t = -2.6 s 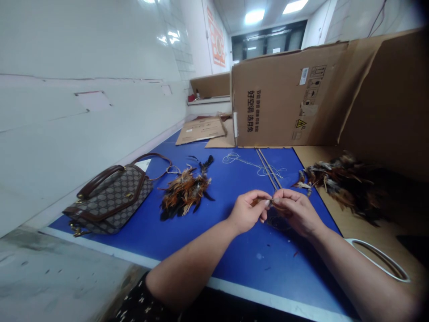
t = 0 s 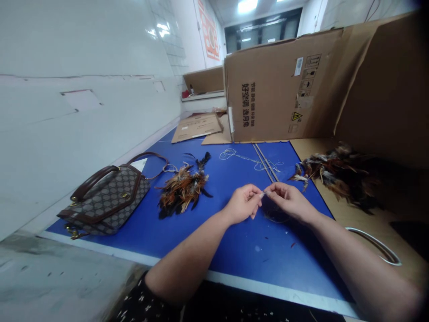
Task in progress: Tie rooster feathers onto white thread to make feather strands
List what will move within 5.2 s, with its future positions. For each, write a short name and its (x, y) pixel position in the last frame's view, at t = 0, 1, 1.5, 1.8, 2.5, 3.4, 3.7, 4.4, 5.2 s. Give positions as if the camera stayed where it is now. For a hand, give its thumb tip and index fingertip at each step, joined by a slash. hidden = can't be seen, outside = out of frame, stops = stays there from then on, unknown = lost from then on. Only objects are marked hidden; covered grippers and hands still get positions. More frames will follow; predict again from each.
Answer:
small orange-brown feather bunch: (259, 200) (253, 195) (261, 206) (263, 212) (265, 210) (260, 200) (261, 200) (265, 199) (266, 202)
white tying thread: (275, 216) (265, 192) hidden hidden hidden (278, 218) (277, 216) stops
left hand: (265, 194)/(261, 197) (258, 184)/(254, 186) (272, 203)/(265, 206) (270, 214)/(265, 215) (275, 206)/(267, 210) (266, 193)/(262, 196) (264, 193)/(263, 194) (268, 196)/(266, 194) (270, 198)/(266, 198)
right hand: (266, 193)/(267, 198) (269, 195)/(265, 194) (271, 200)/(270, 202) (270, 200)/(268, 203) (272, 191)/(269, 190) (266, 196)/(265, 195) (266, 196)/(267, 196) (268, 198)/(268, 199) (274, 189)/(274, 192)

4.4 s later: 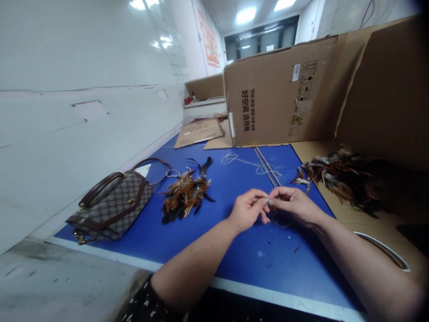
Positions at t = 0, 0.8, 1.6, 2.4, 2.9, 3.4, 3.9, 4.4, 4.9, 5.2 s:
small orange-brown feather bunch: (266, 203) (268, 206) (269, 208) (265, 206) (265, 207) (263, 205) (259, 200) (265, 204) (272, 222) (263, 205)
white tying thread: (280, 221) (279, 218) (278, 201) hidden hidden hidden hidden hidden (286, 228) (286, 212)
left hand: (269, 200)/(267, 199) (271, 202)/(268, 202) (274, 204)/(269, 205) (271, 200)/(265, 202) (271, 201)/(266, 202) (267, 199)/(262, 200) (262, 194)/(257, 195) (270, 201)/(264, 201) (281, 216)/(276, 218) (269, 198)/(266, 201)
right hand: (269, 202)/(269, 203) (275, 193)/(275, 196) (281, 183)/(278, 180) (269, 199)/(273, 204) (269, 201)/(273, 205) (269, 202)/(268, 203) (266, 201)/(266, 201) (272, 197)/(265, 195) (270, 200)/(272, 204) (275, 195)/(270, 194)

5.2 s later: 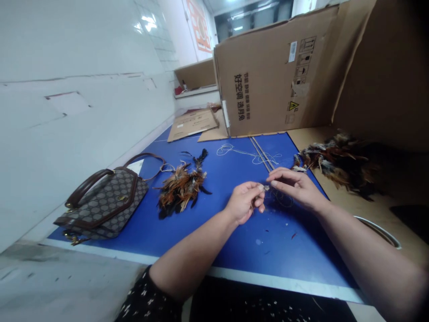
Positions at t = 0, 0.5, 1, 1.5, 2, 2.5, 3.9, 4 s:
small orange-brown feather bunch: (259, 194) (258, 192) (256, 190) (257, 188) (259, 191) (256, 192) (257, 203) (260, 198)
white tying thread: (283, 200) hidden hidden hidden hidden (265, 186) (274, 194) (273, 194)
left hand: (266, 187)/(262, 190) (264, 185)/(262, 189) (261, 182)/(258, 185) (260, 182)/(255, 184) (262, 184)/(257, 186) (257, 181)/(253, 185) (260, 186)/(255, 188) (259, 185)/(255, 186)
right hand: (271, 183)/(267, 183) (267, 185)/(266, 187) (265, 186)/(264, 185) (266, 184)/(266, 186) (265, 186)/(268, 190) (269, 187)/(269, 186) (272, 181)/(278, 187) (272, 179)/(274, 184)

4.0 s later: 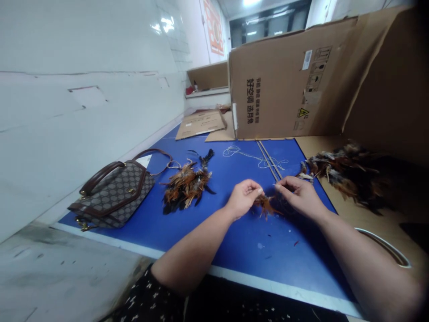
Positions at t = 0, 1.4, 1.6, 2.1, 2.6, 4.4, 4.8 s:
small orange-brown feather bunch: (264, 204) (259, 215) (260, 210) (253, 197) (251, 196) (249, 193) (248, 192)
left hand: (265, 190)/(260, 192) (272, 202)/(266, 193) (272, 199)/(265, 204) (260, 184)/(257, 193) (258, 184)/(256, 185) (253, 179)/(249, 180) (253, 179)/(249, 179)
right hand: (277, 186)/(280, 191) (273, 191)/(270, 195) (275, 189)/(271, 192) (279, 185)/(277, 190) (280, 181)/(278, 182) unknown

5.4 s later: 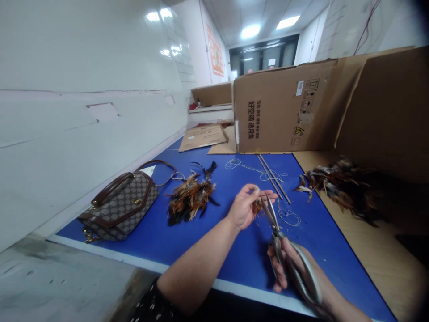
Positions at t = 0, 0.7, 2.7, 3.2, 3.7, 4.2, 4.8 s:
small orange-brown feather bunch: (257, 204) (267, 215) (260, 207) (261, 206) (208, 187) hidden hidden
large silver scissors: (282, 243) (282, 234) hidden (352, 243) stops
left hand: (261, 191)/(257, 191) (273, 204)/(269, 204) (264, 201)/(266, 195) (265, 199)/(268, 192) (212, 184)/(212, 177) (285, 183)/(280, 178) (305, 190)/(304, 191)
right hand: (282, 237)/(271, 254) (280, 229)/(272, 244) unknown

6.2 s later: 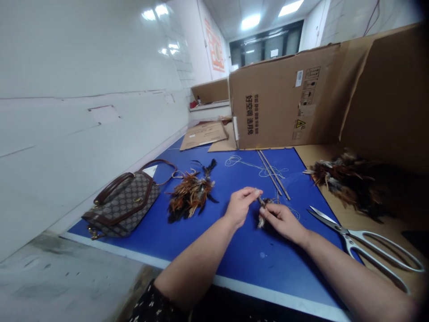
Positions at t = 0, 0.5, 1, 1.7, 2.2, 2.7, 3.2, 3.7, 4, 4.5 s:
small tan and grey feather bunch: (263, 210) (266, 209) (266, 208) (265, 209) (254, 195) (264, 206) (267, 203) (254, 204) (252, 202) (252, 209)
left hand: (258, 191)/(259, 191) (253, 188)/(254, 188) (267, 199)/(268, 199) (266, 198)/(263, 207) (256, 189)/(254, 194) (267, 201)/(264, 206) (271, 203)/(271, 190) (246, 184)/(250, 185) (241, 180)/(246, 184) (255, 188)/(260, 192)
right hand: (260, 210)/(263, 223) (264, 204)/(267, 217) (263, 207)/(268, 220) (263, 222)/(264, 226) (260, 220)/(265, 224) (267, 201)/(265, 208) (270, 199)/(270, 206) (273, 195)/(275, 203) (271, 198)/(271, 199) (270, 199)/(268, 193)

